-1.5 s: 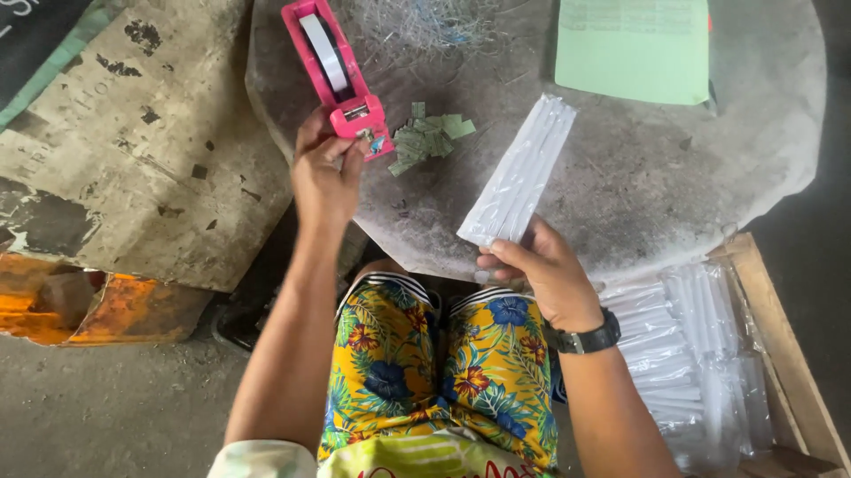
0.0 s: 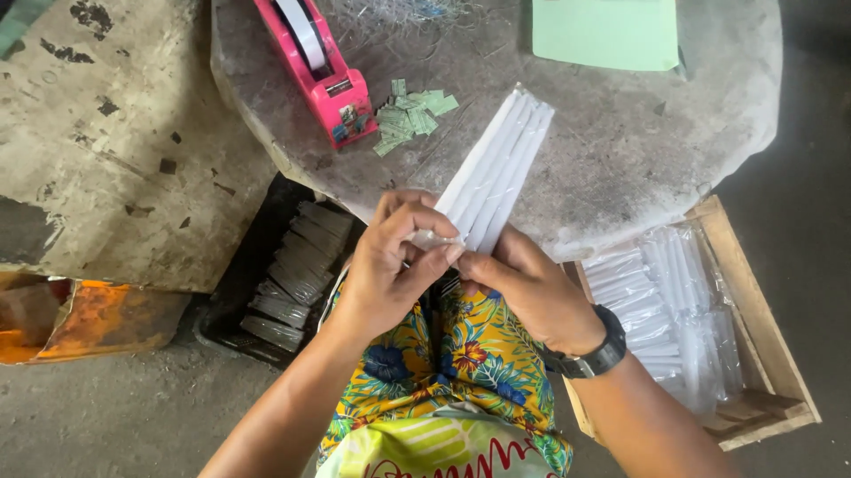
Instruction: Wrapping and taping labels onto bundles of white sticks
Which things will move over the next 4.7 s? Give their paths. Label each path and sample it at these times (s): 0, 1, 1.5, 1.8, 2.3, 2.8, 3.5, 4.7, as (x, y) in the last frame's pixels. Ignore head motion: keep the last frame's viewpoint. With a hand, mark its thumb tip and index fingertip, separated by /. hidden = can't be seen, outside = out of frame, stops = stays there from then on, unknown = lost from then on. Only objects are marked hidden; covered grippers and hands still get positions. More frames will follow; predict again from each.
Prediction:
plastic-wrapped bundle of white sticks: (492, 173) (531, 203) (498, 240) (459, 251) (266, 287) (271, 267) hidden hidden
left hand: (454, 247)/(451, 230) (443, 245)/(456, 237) (438, 308)/(423, 251) (416, 303)/(411, 287) (281, 303)/(282, 303) (278, 307)/(288, 325) (312, 306)/(312, 314) (382, 288)/(376, 262)
right hand: (456, 255)/(449, 251) (452, 260)/(478, 219) (484, 266)/(472, 235) (452, 262)/(450, 240) (417, 192)/(424, 175) (385, 193)/(400, 186) (403, 198)/(403, 184) (431, 215)/(435, 192)

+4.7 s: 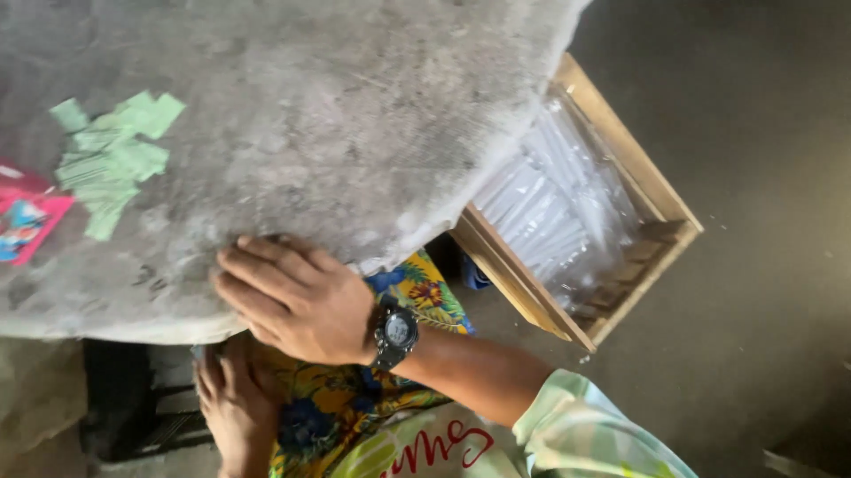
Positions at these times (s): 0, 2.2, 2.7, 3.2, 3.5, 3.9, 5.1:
plastic-wrapped bundle of white sticks: hidden hidden (607, 225) (631, 209) (541, 250) (408, 337) (379, 380)
right hand: (235, 307)/(219, 278) (580, 213)/(595, 200) (628, 208)/(624, 214) (659, 194)/(655, 194) (595, 217)/(545, 202) (446, 351)/(400, 275) (436, 329)/(350, 324)

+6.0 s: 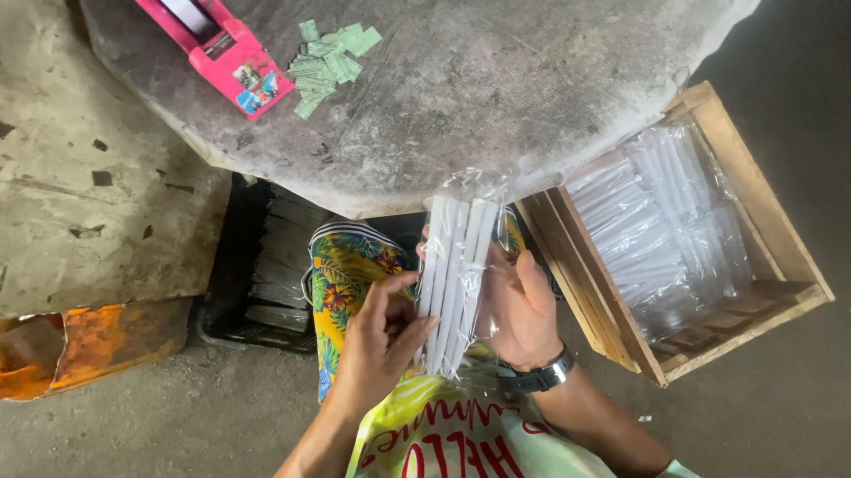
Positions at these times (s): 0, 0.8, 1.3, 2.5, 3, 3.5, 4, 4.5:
plastic-wrapped bundle of white sticks: (455, 284) (459, 282) (457, 282) (458, 289) (469, 297) (457, 303) (459, 300) (490, 294)
left hand: (431, 323)/(415, 279) (416, 309)/(401, 270) (410, 291)/(411, 295) (422, 290)/(411, 294) (428, 341)/(396, 344) (451, 343)/(425, 339) (447, 342)/(414, 357) (335, 185)/(332, 175)
right hand: (523, 253)/(447, 226) (537, 246)/(455, 228) (538, 244)/(468, 227) (478, 268)/(446, 244) (488, 266)/(451, 235) (455, 284)/(445, 252) (457, 281)/(441, 250) (498, 257)/(488, 241)

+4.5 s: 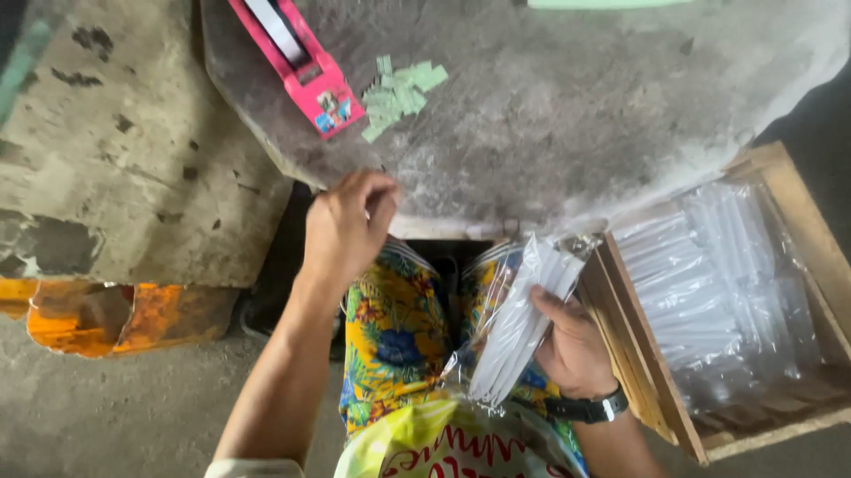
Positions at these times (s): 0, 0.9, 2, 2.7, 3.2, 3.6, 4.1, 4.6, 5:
plastic-wrapped bundle of white sticks: (525, 323) (507, 329) (484, 347) (473, 370) (465, 371) (464, 372) (478, 365) (476, 331) (494, 271)
small green paper label: hidden hidden (487, 214) (445, 313) (431, 269) (453, 308) (469, 343) (480, 375) (483, 309)
left hand: (397, 199)/(395, 190) (415, 141)/(405, 145) (488, 205)/(468, 211) (450, 302)/(440, 300) (436, 255)/(420, 261) (451, 305)/(439, 301) (463, 313)/(447, 318) (415, 262)/(405, 211) (496, 318)/(468, 336)
right hand: (538, 287)/(529, 271) (523, 299)/(515, 289) (497, 308)/(458, 303) (485, 330)/(464, 328) (474, 333)/(430, 344) (476, 334)/(441, 325) (481, 329)/(436, 309) (491, 308)/(472, 280) (496, 261)/(490, 228)

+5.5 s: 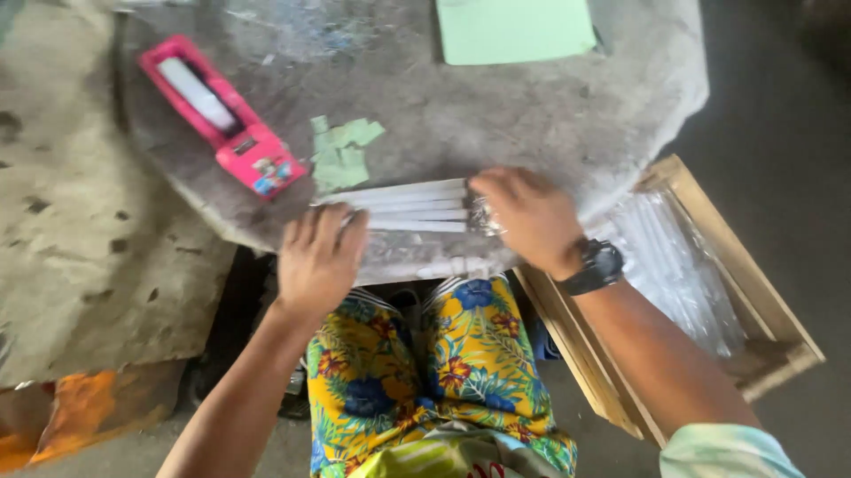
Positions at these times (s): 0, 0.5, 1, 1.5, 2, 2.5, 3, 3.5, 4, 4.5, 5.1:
plastic-wrapped bundle of white sticks: (395, 208) (396, 210) (391, 213) (382, 216) (381, 215) (381, 216) (380, 219) (385, 217) (376, 222) (379, 227) (352, 262)
left hand: (358, 225)/(361, 217) (359, 235)/(362, 243) (360, 241)/(360, 252) (346, 247)/(346, 254) (332, 250)/(331, 259) (336, 254)/(339, 250) (338, 249)/(333, 249) (333, 240)/(337, 241) (317, 231)/(312, 237) (394, 279)/(352, 227) (308, 295)/(286, 278)
right hand: (491, 196)/(474, 184) (481, 211)/(465, 194) (437, 266)/(420, 241) (456, 236)/(454, 232) (439, 230)/(462, 162) (418, 242)/(455, 167) (433, 232)/(429, 227) (440, 216)/(446, 222) (436, 206)/(405, 181) (434, 216)/(408, 188) (416, 235)/(377, 217)

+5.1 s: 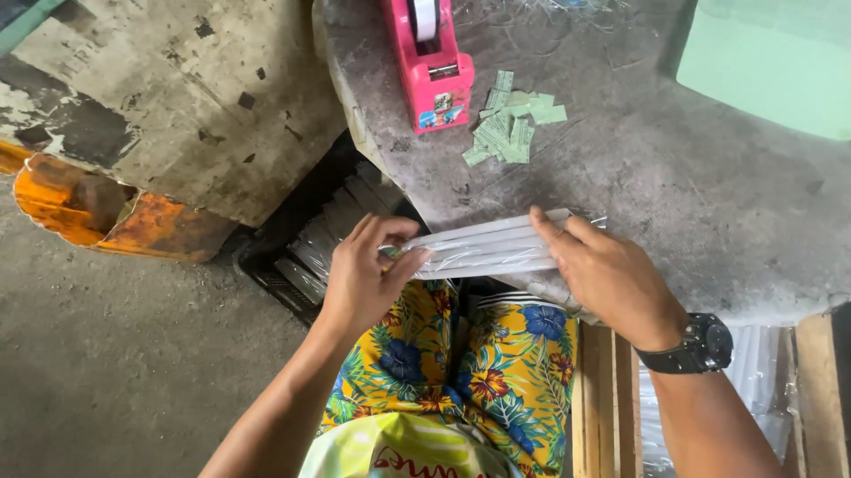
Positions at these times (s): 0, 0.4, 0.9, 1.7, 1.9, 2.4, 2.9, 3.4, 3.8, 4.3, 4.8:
plastic-wrapped bundle of white sticks: (484, 247) (488, 248) (489, 250) (491, 247) (494, 247) (491, 243) (491, 244) (487, 254) (475, 240) (467, 238) (467, 235)
left hand: (428, 256)/(414, 228) (407, 217)/(396, 216) (437, 33)/(447, 59) (396, 178)/(398, 180) (429, 251)/(432, 250) (421, 233)/(424, 233) (424, 234)/(419, 229) (445, 277)/(443, 279) (341, 187)/(345, 208) (442, 29)/(444, 55) (438, 121)/(439, 119)
right hand: (561, 254)/(531, 215) (563, 255)/(530, 212) (567, 261)/(535, 219) (564, 257)/(536, 218) (565, 257)/(534, 215) (560, 254)/(532, 211) (557, 254)/(532, 211) (562, 259)/(528, 213) (556, 253)/(523, 206) (535, 247)/(518, 206) (538, 249)/(513, 201)

